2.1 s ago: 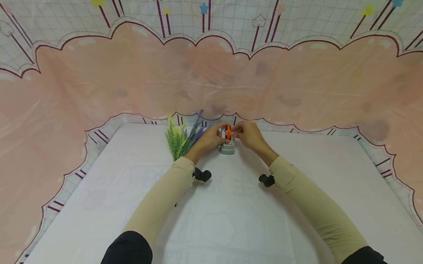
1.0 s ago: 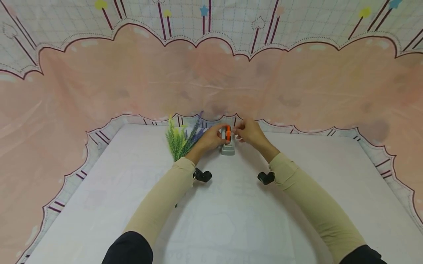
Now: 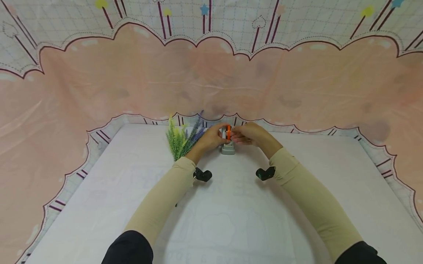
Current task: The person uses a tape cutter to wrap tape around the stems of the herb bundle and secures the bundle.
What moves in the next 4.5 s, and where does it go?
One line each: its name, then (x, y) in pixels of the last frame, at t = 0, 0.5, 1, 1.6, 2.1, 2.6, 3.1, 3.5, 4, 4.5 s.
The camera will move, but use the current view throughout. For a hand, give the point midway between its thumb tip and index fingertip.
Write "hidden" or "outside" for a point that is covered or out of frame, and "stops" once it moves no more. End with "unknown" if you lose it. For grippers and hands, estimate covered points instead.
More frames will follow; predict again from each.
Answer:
right hand: (227, 132) (230, 131) (225, 131) (225, 134) (227, 139) (227, 146) (229, 147) (228, 144) (229, 143) (228, 149)

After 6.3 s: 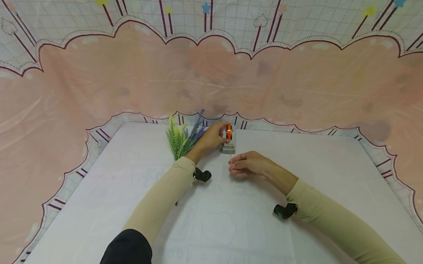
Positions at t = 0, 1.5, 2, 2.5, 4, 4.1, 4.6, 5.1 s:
strip of clear tape: (229, 153) (230, 158) (230, 160) (231, 162) stops
left hand: (227, 131) (227, 131) (227, 131) (226, 132) (179, 168) (179, 169) (175, 169) (179, 174)
right hand: (226, 164) (225, 175) (227, 181) (228, 186) stops

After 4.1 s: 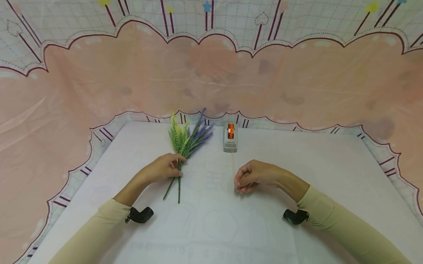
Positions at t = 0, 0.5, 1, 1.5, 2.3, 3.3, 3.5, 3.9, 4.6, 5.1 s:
green and purple herb bundle: (184, 149) (185, 149) (186, 149) (188, 149) (206, 144) (263, 148) (265, 150) (269, 162) (272, 158) (273, 156)
left hand: (181, 167) (177, 167) (180, 172) (183, 171) (191, 178) (226, 163) (229, 163) (232, 170) (226, 166) (227, 167)
right hand: (232, 186) (232, 186) (232, 186) (233, 186) (232, 184) (231, 188) (231, 188) (232, 185) (229, 164) (231, 160)

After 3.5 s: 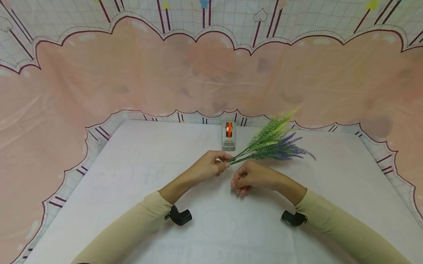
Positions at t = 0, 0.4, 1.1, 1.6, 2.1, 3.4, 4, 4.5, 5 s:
green and purple herb bundle: (264, 150) (267, 161) (270, 158) (272, 156) (272, 155) (273, 160) stops
strip of clear tape: (231, 164) (232, 159) (230, 155) (231, 155) hidden hidden hidden hidden hidden
right hand: (229, 187) (231, 184) (227, 163) (229, 159) (232, 169) (231, 170) (229, 167) (230, 164) (229, 159)

